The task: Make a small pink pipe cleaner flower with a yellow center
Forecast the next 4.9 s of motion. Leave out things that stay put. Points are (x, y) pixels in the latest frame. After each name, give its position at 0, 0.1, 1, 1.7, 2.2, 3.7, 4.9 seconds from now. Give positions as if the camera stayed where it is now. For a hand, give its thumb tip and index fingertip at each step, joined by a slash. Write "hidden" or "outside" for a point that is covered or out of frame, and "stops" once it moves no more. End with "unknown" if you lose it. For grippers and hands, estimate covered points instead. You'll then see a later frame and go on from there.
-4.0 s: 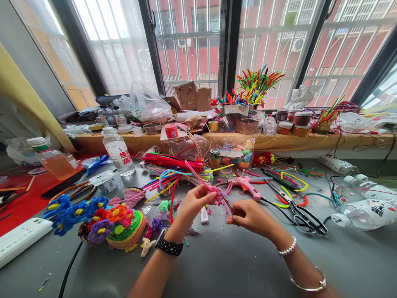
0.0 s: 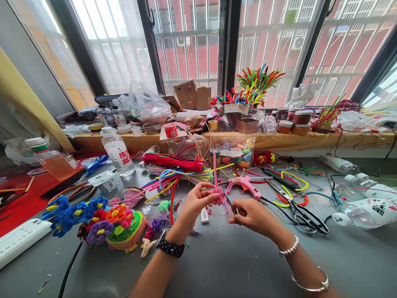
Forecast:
left hand: (219, 196)/(214, 188) (219, 196)/(214, 188) (220, 195)/(214, 188) (219, 195)/(214, 188) (217, 194)/(213, 188) (221, 196)/(215, 189) (215, 188)/(213, 188)
right hand: (226, 219)/(240, 219) (227, 222)/(240, 221) (229, 224)/(240, 222) (228, 223)/(244, 223) (230, 214)/(246, 220) (228, 214)/(234, 216) (226, 205)/(236, 218)

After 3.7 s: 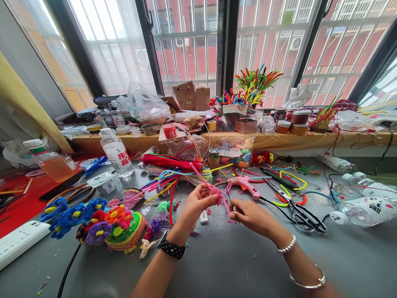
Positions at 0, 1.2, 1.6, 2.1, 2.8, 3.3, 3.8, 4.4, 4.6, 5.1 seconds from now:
left hand: (219, 196)/(214, 189) (213, 189)/(212, 188) (218, 195)/(216, 193) stops
right hand: (226, 214)/(233, 216) (225, 205)/(235, 218) (223, 211)/(232, 217) (223, 218)/(234, 222) (225, 210)/(239, 219) (224, 217)/(235, 219) (224, 216)/(234, 220) (225, 215)/(235, 218) (224, 219)/(236, 219) (225, 218)/(237, 219)

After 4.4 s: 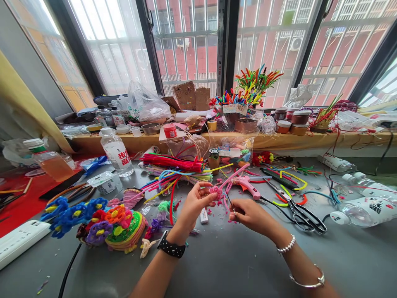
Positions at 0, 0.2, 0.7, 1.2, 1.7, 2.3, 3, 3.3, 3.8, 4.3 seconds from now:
right hand: (226, 214)/(235, 218) (225, 219)/(236, 219) (225, 218)/(238, 219) (225, 217)/(239, 221) (226, 216)/(239, 223) (232, 216)/(246, 222) (229, 221)/(241, 222) (228, 221)/(241, 223) (229, 220)/(243, 224) (229, 221)/(245, 224)

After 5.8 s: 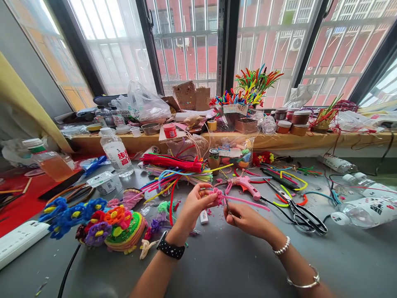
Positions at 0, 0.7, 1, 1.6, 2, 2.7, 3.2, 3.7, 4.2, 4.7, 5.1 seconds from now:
pink pipe cleaner flower: (217, 195) (215, 195) (215, 194) (214, 193) (210, 189) (215, 192) (215, 192) (213, 191) (212, 191) (211, 191) (214, 193)
small silver scissors: (228, 208) (227, 210) (227, 210) (227, 208) (237, 193) (227, 208) (228, 209) (227, 208) (227, 207) (238, 187) (228, 206)
left hand: (218, 194)/(212, 187) (217, 193)/(210, 187) (217, 193)/(209, 186) (215, 192)/(209, 186) (213, 189)/(204, 182) (215, 192)/(208, 184) (215, 192)/(207, 184) (214, 191)/(207, 184) (213, 190)/(206, 184) (212, 189)/(207, 185) (215, 192)/(209, 188)
right hand: (222, 218)/(228, 221) (221, 218)/(232, 225) (220, 217)/(234, 226) (222, 212)/(234, 226) (230, 198)/(237, 211) (221, 220)/(232, 221) (221, 220)/(232, 221) (221, 218)/(233, 223) (223, 217)/(234, 225) (234, 195)/(237, 210) (220, 213)/(229, 219)

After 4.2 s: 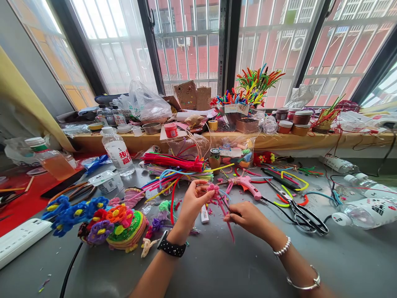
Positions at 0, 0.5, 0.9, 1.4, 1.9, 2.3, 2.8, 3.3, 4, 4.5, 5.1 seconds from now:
pink pipe cleaner flower: (213, 190) (212, 190) (215, 192) (217, 193) (215, 192) (215, 192) (214, 191) (213, 190) (199, 185) (208, 186) (217, 193)
small silver scissors: (228, 207) (239, 187) (228, 206) (226, 209) (225, 207) (225, 207) (223, 207) (224, 206) (236, 201) (233, 211) (243, 212)
left hand: (215, 190)/(207, 184) (213, 188)/(208, 185) (216, 191)/(210, 188) (216, 192)/(210, 187) (216, 190)/(209, 186) (215, 190)/(209, 185) (215, 189)/(209, 186) (214, 189)/(209, 186) (201, 183)/(195, 181) (209, 185)/(200, 182) (220, 194)/(211, 186)
right hand: (224, 216)/(235, 224) (235, 194)/(237, 209) (221, 213)/(230, 218) (221, 218)/(230, 221) (220, 214)/(232, 222) (219, 213)/(229, 222) (219, 212)/(227, 222) (219, 210)/(228, 222) (240, 207)/(240, 211) (240, 215)/(242, 222) (236, 197)/(234, 199)

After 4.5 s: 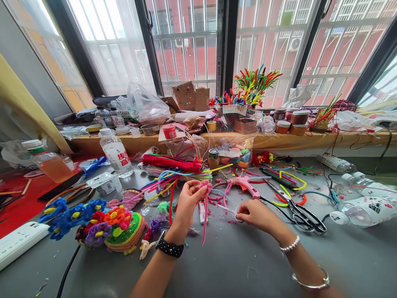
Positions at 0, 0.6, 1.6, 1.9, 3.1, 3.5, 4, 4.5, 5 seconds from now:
pink pipe cleaner flower: (206, 187) (216, 194) (224, 200) (223, 201) (224, 200) (221, 196) (223, 199) stops
small silver scissors: (232, 212) (241, 212) hidden hidden hidden hidden hidden hidden hidden
left hand: (207, 186)/(198, 183) (219, 195)/(209, 187) (226, 201)/(216, 191) (225, 201)/(215, 192) (226, 201)/(215, 194) (220, 195)/(212, 190) (226, 200)/(218, 191) stops
right hand: (239, 216)/(241, 222) (234, 197)/(233, 199) (227, 200)/(226, 202) (228, 202)/(227, 206) (228, 202)/(225, 204) (227, 197)/(227, 197) (229, 201)/(227, 203) stops

